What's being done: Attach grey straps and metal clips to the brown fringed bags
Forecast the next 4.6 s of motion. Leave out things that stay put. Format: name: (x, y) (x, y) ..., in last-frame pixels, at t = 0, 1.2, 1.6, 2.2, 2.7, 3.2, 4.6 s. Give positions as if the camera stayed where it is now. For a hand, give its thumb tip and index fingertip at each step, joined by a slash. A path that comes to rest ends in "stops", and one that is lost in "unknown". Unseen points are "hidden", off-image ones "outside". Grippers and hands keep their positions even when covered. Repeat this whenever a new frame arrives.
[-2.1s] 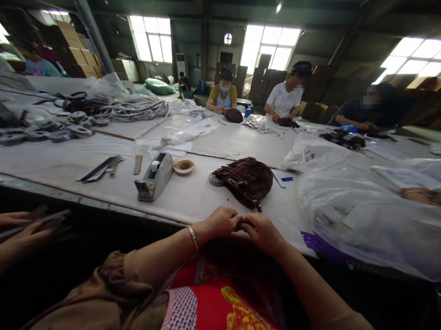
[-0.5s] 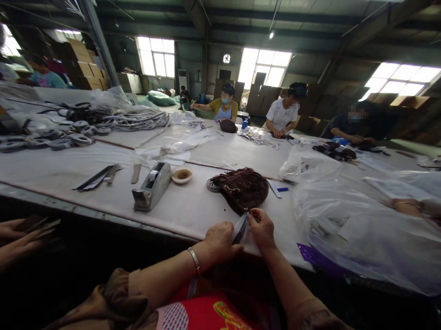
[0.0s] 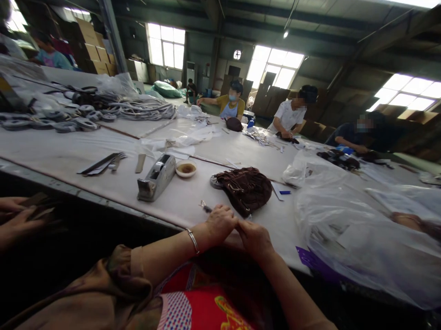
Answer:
grey strap: hidden (223, 224) (219, 219) (219, 210) (224, 217) hidden (222, 220)
left hand: (233, 227)/(235, 227) (219, 220)/(217, 221) (216, 217)/(214, 215) (220, 216)/(221, 211) (220, 215)/(223, 210) (224, 220)/(223, 215) (218, 233)/(228, 216)
right hand: (239, 229)/(236, 228) (226, 216)/(226, 220) (223, 214)/(226, 219) (225, 218)/(221, 219) (230, 216)/(230, 218) (225, 212)/(227, 218) (230, 225)/(226, 222)

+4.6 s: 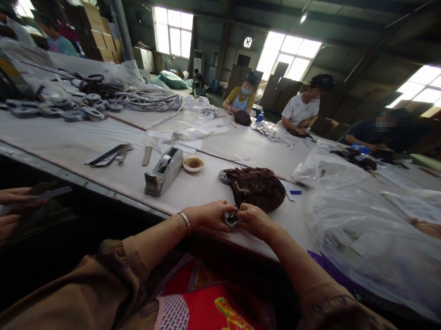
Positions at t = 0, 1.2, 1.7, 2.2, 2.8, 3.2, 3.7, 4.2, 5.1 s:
grey strap: (231, 219) (233, 219) (234, 220) (235, 219) (241, 220) (240, 218) (240, 218) (240, 221) (240, 227)
left hand: (227, 233)/(237, 215) (229, 218)/(236, 213) (230, 218)/(240, 210) (230, 217)/(241, 211) (235, 224)/(243, 216) (235, 225)/(236, 224) (234, 226)/(233, 227) (237, 224)/(237, 225) (231, 224)/(229, 229)
right hand: (239, 224)/(234, 221) (237, 223)/(236, 219) (241, 222)/(236, 220) (240, 223)/(238, 220) (245, 219)/(244, 217) (242, 221)/(245, 222) (243, 222)/(247, 226) unknown

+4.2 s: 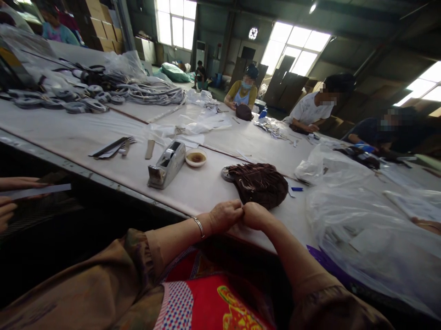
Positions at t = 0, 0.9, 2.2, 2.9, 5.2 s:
grey strap: (241, 215) (241, 220) (237, 214) (239, 209) (236, 205)
left hand: (238, 218)/(238, 219) (233, 217)/(230, 222) (239, 219)/(236, 219) (240, 215)/(235, 217) (232, 211)/(234, 211)

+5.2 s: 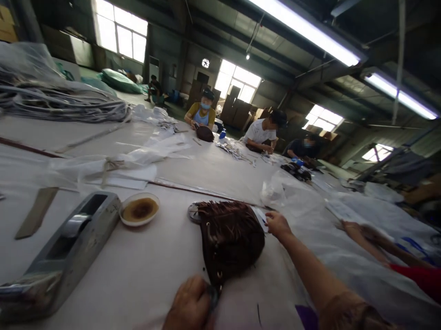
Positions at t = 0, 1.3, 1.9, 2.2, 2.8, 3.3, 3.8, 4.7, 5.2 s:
grey strap: (212, 294) (218, 314) (216, 311) (217, 311) (214, 307) (217, 305) stops
beige strip: hidden hidden hidden hidden hidden hidden (268, 247) (282, 265) (268, 300)
left hand: (207, 310)/(211, 310) (217, 324)/(215, 328) (217, 323)/(215, 328) (217, 323)/(215, 329) (211, 318)/(210, 322) (214, 320)/(214, 326) (218, 316)/(216, 321) (216, 321)/(216, 322) (218, 324)/(217, 322)
right hand: (267, 219)/(264, 217) (274, 250)/(274, 253) (274, 252)/(274, 253) (275, 258)/(275, 258) (269, 240)/(265, 239) (269, 240)/(267, 241) (261, 233)/(260, 228) (293, 276)/(288, 274) (275, 298)/(274, 294)

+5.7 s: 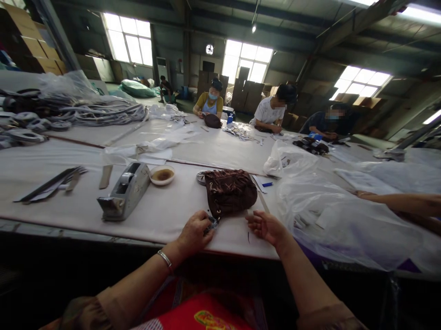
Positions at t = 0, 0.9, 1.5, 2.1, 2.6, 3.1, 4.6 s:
beige strip: (250, 215) (231, 236) (226, 236) (222, 234) (222, 230) (219, 240) (212, 246)
left hand: (211, 230)/(211, 231) (219, 219)/(216, 225) (223, 215)/(220, 221) (221, 214)/(217, 222) (223, 216)/(219, 224) (217, 222)/(218, 228) (210, 227)/(211, 227)
right hand: (254, 212)/(251, 214) (234, 242)/(236, 252) (227, 238)/(228, 246) (223, 235)/(218, 237) (223, 230)/(220, 236) (220, 220)/(218, 220) (215, 225)/(211, 220)

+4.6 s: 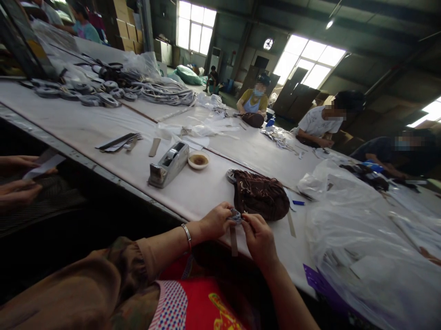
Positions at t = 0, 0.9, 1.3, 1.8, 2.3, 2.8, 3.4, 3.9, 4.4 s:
beige strip: (234, 241) (231, 234) (229, 232) hidden hidden hidden hidden hidden hidden
left hand: (235, 223)/(236, 223) (237, 216)/(228, 220) (238, 215)/(228, 219) (231, 224)/(229, 227) (233, 225)/(232, 225) (234, 226)/(231, 227) (233, 228)/(231, 226) (233, 229)/(232, 226) (232, 232)/(232, 226)
right hand: (243, 223)/(239, 217) (235, 248)/(230, 233) (242, 229)/(233, 220) (237, 221)/(232, 224) (234, 221)/(233, 223) (235, 222)/(234, 220) (234, 218)/(235, 224) (235, 221)/(233, 224) (234, 223)/(234, 227)

